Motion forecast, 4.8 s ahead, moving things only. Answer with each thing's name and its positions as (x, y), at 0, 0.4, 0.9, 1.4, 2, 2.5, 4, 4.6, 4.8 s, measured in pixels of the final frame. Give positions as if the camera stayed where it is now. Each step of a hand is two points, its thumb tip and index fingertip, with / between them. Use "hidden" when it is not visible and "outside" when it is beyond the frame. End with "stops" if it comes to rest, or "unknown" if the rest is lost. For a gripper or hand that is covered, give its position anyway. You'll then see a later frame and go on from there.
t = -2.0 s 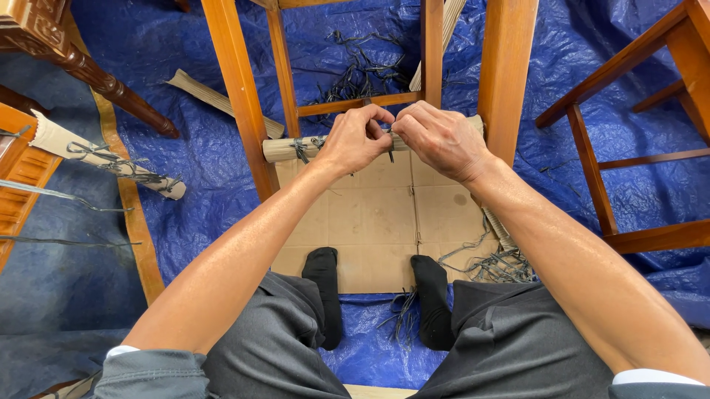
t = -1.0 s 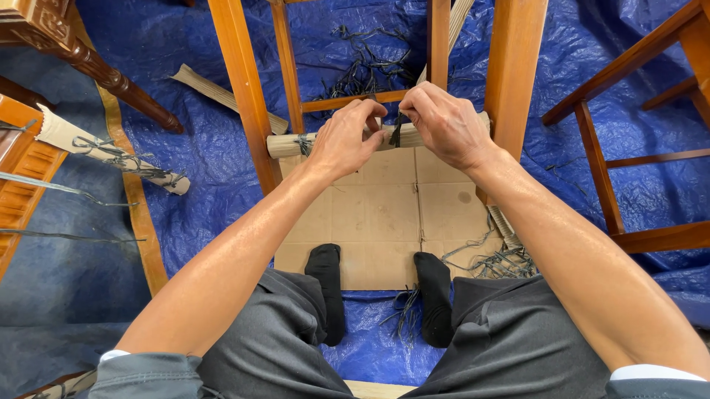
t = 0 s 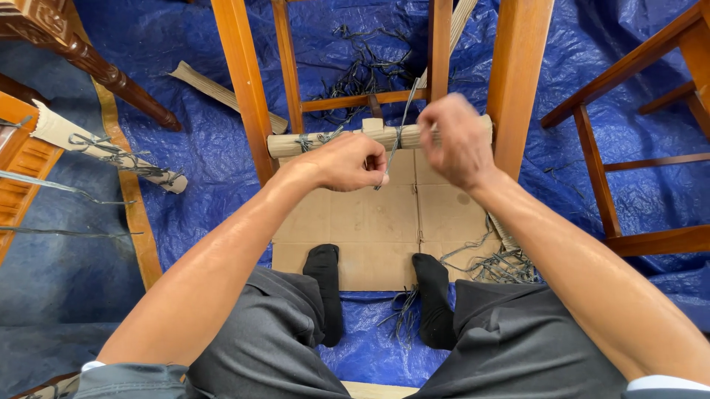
gray plastic tie string: (397, 137) (407, 139) (406, 154) (415, 134) (405, 129) (403, 131) (456, 121) stops
left hand: (382, 180)/(372, 177) (399, 147)/(391, 148) (397, 123)/(396, 121) (399, 128)/(392, 126) (396, 126)/(391, 122) (391, 137)/(389, 123) (379, 103)/(385, 88) (380, 94)/(385, 83) (378, 94)/(382, 84)
right hand: (423, 123)/(424, 117) (405, 151)/(400, 141) (400, 153)/(399, 148) (407, 129)/(410, 129) (398, 129)/(399, 126) (401, 127)/(399, 133) (504, 223)/(503, 221) (473, 241)/(474, 236) (472, 247)/(474, 238)

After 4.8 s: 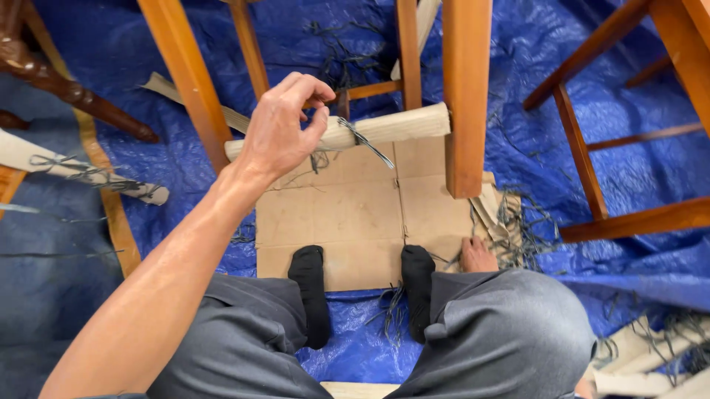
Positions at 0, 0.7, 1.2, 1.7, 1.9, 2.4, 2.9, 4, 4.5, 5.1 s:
gray plastic tie string: hidden (523, 215) (453, 194) (416, 178) (403, 174) (371, 161) (378, 159) (395, 125) (395, 159) (386, 110)
left hand: (324, 108)/(327, 97) (361, 111)/(363, 97) (380, 128)/(385, 116) (428, 185)/(423, 160) (398, 152)/(398, 149) (349, 140)/(353, 132) (340, 140)/(341, 139) (386, 118)/(381, 109) (378, 145)/(372, 122) (397, 114)/(388, 119)
right hand: (462, 247)/(463, 237) (525, 202)/(521, 198) (483, 191)/(480, 195) (421, 179)/(422, 187) (410, 181)/(410, 185) (396, 197)/(395, 201) (417, 197)/(417, 212) (400, 130)/(392, 147) (406, 172)/(393, 177) (388, 148)/(377, 147)

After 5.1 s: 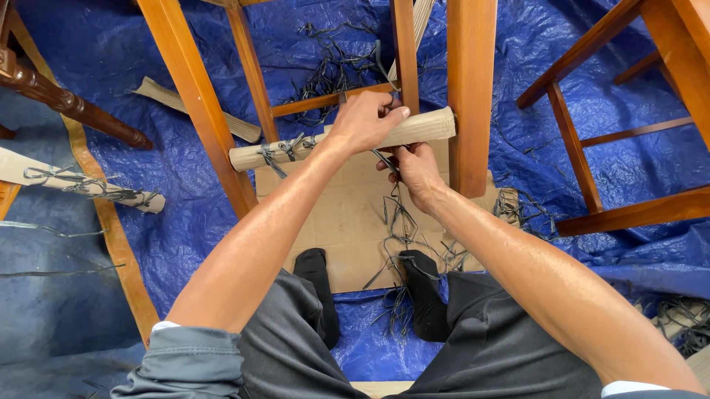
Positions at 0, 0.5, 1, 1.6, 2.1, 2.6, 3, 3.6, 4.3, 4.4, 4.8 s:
gray plastic tie string: (392, 109) (379, 140) (385, 143) (400, 133) (393, 130) (383, 119) (379, 126) (382, 131) (390, 123) (390, 123) (381, 124)
left hand: (403, 111)/(393, 117) (386, 118)/(381, 113) (384, 134)/(378, 127) (394, 148)/(392, 141) (391, 129)/(381, 127) (383, 101)/(372, 112) (376, 104)/(368, 116) (382, 104)/(372, 107) (390, 129)/(383, 121) (389, 128)/(383, 120) (382, 109)/(377, 109)
right hand: (394, 145)/(383, 144) (381, 161)/(382, 176) (391, 161)/(394, 174) (398, 94)/(398, 113) (427, 60)/(424, 76) (405, 154)/(399, 142) (381, 150)/(375, 144) (392, 157)/(398, 164) (391, 130)/(387, 119) stops

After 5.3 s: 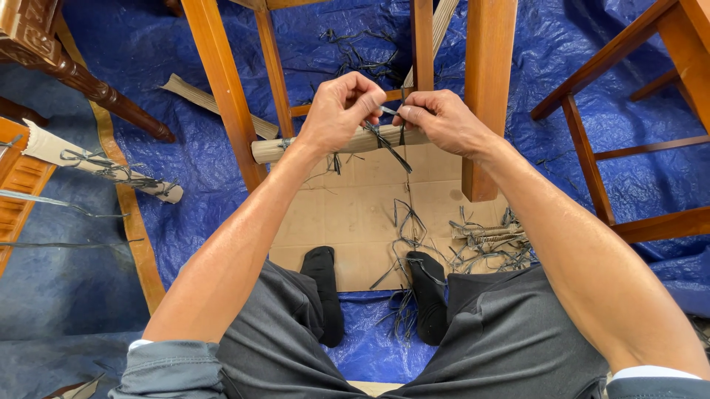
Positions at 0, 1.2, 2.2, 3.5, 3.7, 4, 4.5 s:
left hand: (381, 94)/(379, 98) (389, 125)/(388, 125) (397, 140)/(390, 149) (399, 127)/(394, 123) (397, 127)/(393, 122) (395, 125)/(390, 121) (396, 134)/(392, 125)
right hand: (402, 109)/(399, 124) (410, 105)/(413, 102) (405, 146)/(406, 135) (410, 118)/(418, 119) (406, 121)/(412, 126) (401, 129)/(401, 124) (408, 126)/(404, 134)

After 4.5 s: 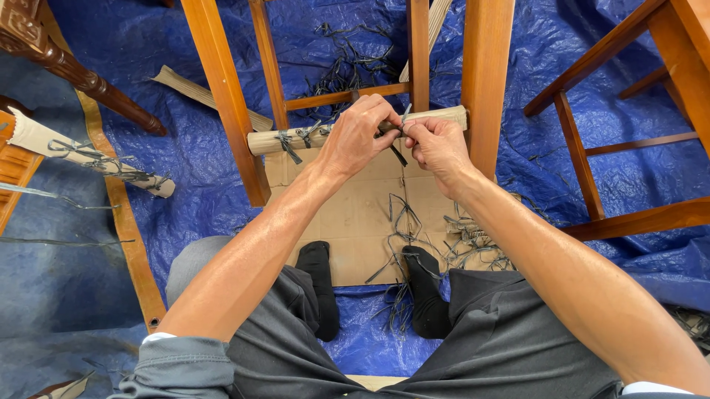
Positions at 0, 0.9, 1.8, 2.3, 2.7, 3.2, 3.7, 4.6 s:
gray plastic tie string: (401, 126) (403, 140) (444, 129) stops
gray plastic tie string: (403, 215) (403, 215) (403, 220) (403, 168) (420, 150) (431, 117) (441, 93) (424, 117)
left hand: (396, 134)/(392, 124) (383, 126)/(382, 118) (387, 119)/(389, 101) (415, 100)/(393, 120) (427, 111)/(420, 108) (429, 113)/(427, 107) (441, 116)/(436, 109) (429, 100)/(418, 101)
right hand: (408, 125)/(404, 133) (428, 160)/(434, 162) (411, 227)/(413, 222) (419, 140)/(417, 131) (424, 140)/(424, 133) (442, 134)/(430, 148) (442, 44)/(433, 62) (425, 132)/(421, 123)

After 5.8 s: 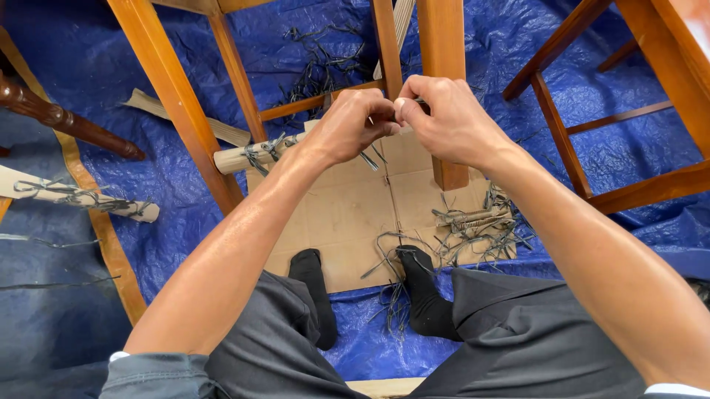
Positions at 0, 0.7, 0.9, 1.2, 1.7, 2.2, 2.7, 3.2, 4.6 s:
gray plastic tie string: (397, 113) (381, 115) (383, 126) (379, 128) (386, 125) (380, 128) (382, 115) (383, 110) (384, 116)
left hand: (395, 128)/(392, 116) (388, 119)/(371, 112) (389, 101)/(378, 102) (373, 126)/(377, 120) (386, 103)/(382, 120) (360, 96)/(357, 100) (377, 121)/(370, 120) (379, 107)/(375, 101) (380, 119)/(377, 113)
right hand: (399, 103)/(407, 111) (385, 114)/(380, 112) (380, 121)/(379, 123) (383, 129)/(380, 124) (389, 125)/(389, 117) (397, 155)/(396, 149) (385, 107)/(390, 111) (380, 113)/(381, 125) (387, 122)/(392, 120)

